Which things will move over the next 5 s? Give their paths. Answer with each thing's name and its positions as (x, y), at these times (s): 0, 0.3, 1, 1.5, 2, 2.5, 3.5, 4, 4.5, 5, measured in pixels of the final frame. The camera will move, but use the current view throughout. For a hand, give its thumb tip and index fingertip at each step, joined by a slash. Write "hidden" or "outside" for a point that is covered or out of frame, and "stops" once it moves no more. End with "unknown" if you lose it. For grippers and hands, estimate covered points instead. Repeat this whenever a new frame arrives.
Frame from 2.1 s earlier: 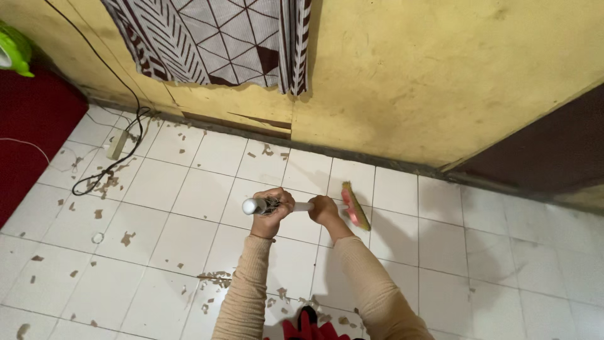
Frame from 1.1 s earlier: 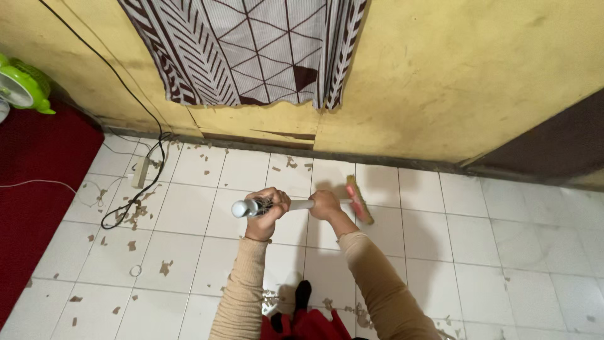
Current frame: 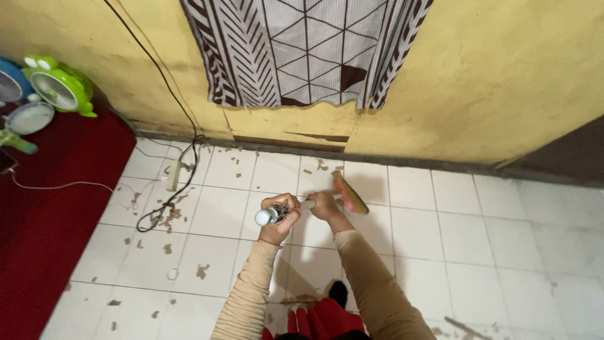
broom with pink head and silver handle: (307, 204) (276, 229) (253, 301) outside outside (178, 319) (184, 258) (127, 306) (90, 318) (145, 241)
left hand: (298, 211)/(289, 214) (256, 242)/(248, 245) outside outside outside outside (138, 277)/(130, 285) outside outside (82, 270)/(73, 277)
right hand: (309, 204)/(306, 202) (284, 228)/(282, 216) (265, 278)/(264, 275) (246, 314)/(248, 316) (229, 323)/(229, 320) (217, 289)/(213, 286) (210, 249)/(205, 240) (170, 285)/(167, 283) (143, 292)/(142, 292) (184, 225)/(181, 226)

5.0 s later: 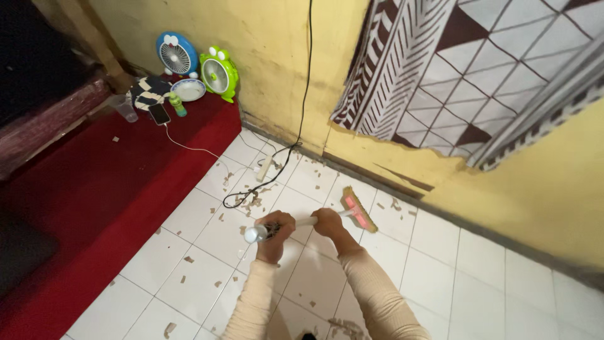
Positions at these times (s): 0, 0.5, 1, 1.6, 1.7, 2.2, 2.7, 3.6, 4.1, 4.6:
broom with pink head and silver handle: (307, 222) (308, 224) (279, 261) (242, 296) (241, 293) (279, 236) (298, 206) (258, 253) (275, 234) (307, 183)
left hand: (293, 227)/(288, 229) (299, 226)/(293, 228) (263, 273)/(257, 278) (207, 319)/(199, 330) (201, 316)/(191, 328) (244, 240)/(238, 255) (285, 207)/(282, 209) (238, 254)/(231, 261) (253, 243)/(244, 250) (301, 180)/(296, 184)
right hand: (316, 221)/(312, 220) (311, 222)/(307, 224) (288, 255)/(282, 253) (260, 283)/(255, 281) (260, 281)/(254, 278) (292, 231)/(288, 231) (307, 208)/(302, 209) (269, 253)/(266, 250) (287, 232)/(281, 230) (309, 187)/(306, 186)

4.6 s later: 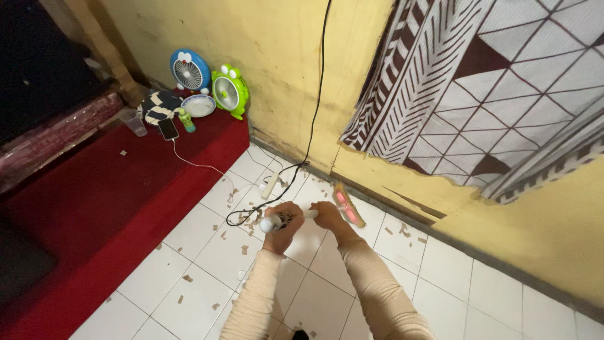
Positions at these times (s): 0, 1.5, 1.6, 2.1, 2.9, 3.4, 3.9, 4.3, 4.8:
broom with pink head and silver handle: (311, 213) (220, 235) (219, 234) (250, 204) (231, 196) (186, 216) (202, 193) (245, 166) (241, 173)
left hand: (303, 217)/(298, 221) (185, 222)/(180, 229) (183, 221)/(178, 229) (221, 189)/(218, 192) (199, 178)/(195, 182) (147, 192)/(141, 195) (160, 171)/(153, 175) (217, 148)/(210, 147) (218, 152)/(214, 154)
right hand: (312, 213)/(310, 211) (240, 242)/(239, 230) (240, 241)/(240, 228) (261, 215)/(262, 190) (245, 212)/(247, 187) (207, 227)/(209, 203) (225, 204)/(221, 179) (261, 179)/(257, 159) (252, 188)/(249, 170)

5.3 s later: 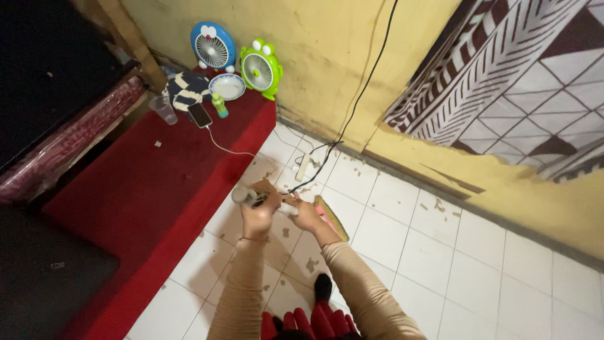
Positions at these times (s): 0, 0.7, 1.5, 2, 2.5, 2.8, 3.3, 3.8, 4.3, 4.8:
broom with pink head and silver handle: (290, 209) (282, 233) (280, 247) (242, 282) (244, 259) (270, 225) (271, 215) (237, 244) (212, 270) (256, 227)
left hand: (278, 195)/(274, 200) (253, 243)/(250, 251) (263, 259)/(260, 263) (210, 296)/(203, 306) (207, 273)/(200, 285) (244, 230)/(242, 235) (249, 214)/(247, 219) (206, 248)/(201, 256) (167, 275)/(150, 289) (222, 232)/(217, 239)
right hand: (289, 215)/(282, 197) (288, 231)/(279, 210) (283, 244)/(278, 223) (255, 271)/(248, 252) (261, 251)/(254, 232) (283, 220)/(274, 206) (278, 214)/(272, 201) (251, 241)/(246, 225) (233, 265)/(228, 245) (269, 222)/(263, 208)

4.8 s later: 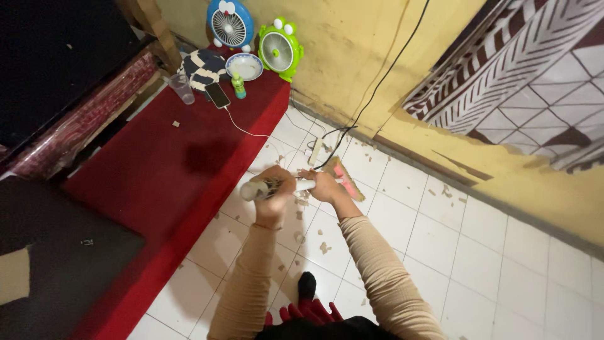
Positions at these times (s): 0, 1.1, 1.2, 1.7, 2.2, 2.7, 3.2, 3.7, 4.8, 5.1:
broom with pink head and silver handle: (305, 185) (269, 215) (262, 224) (263, 229) (307, 179) (309, 167) (284, 203) (269, 242) (294, 201) (290, 207)
left hand: (293, 180)/(290, 185) (253, 213)/(247, 222) (244, 225)/(238, 235) (240, 231)/(231, 241) (288, 172)/(289, 177) (303, 153)/(301, 159) (274, 195)/(271, 204) (256, 245)/(247, 259) (290, 202)/(287, 210) (281, 202)/(277, 213)
right hand: (306, 186)/(299, 173) (276, 220)/(269, 204) (269, 227)/(261, 211) (274, 230)/(264, 213) (315, 185)/(303, 173) (305, 177)/(299, 171) (282, 210)/(277, 196) (271, 242)/(269, 230) (292, 208)/(292, 192) (292, 218)/(285, 203)

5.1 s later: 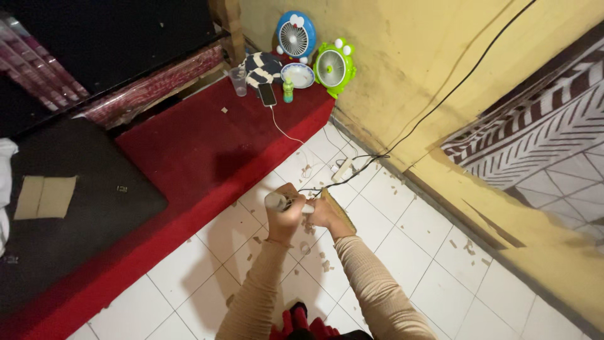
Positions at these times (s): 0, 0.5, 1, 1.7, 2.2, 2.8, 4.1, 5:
broom with pink head and silver handle: (308, 208) (278, 237) (255, 264) (299, 225) (293, 234) (226, 279) (258, 329) (263, 246)
left hand: (302, 197)/(296, 205) (264, 229)/(254, 241) (224, 264)/(213, 278) (290, 232)/(287, 235) (283, 237)/(277, 243) (184, 288)/(173, 301) outside (227, 251)/(224, 254)
right hand: (306, 221)/(303, 206) (284, 242)/(285, 232) (268, 262)/(263, 250) (301, 226)/(297, 208) (294, 233)/(288, 216) (244, 272)/(239, 256) (272, 312)/(261, 295) (277, 246)/(273, 232)

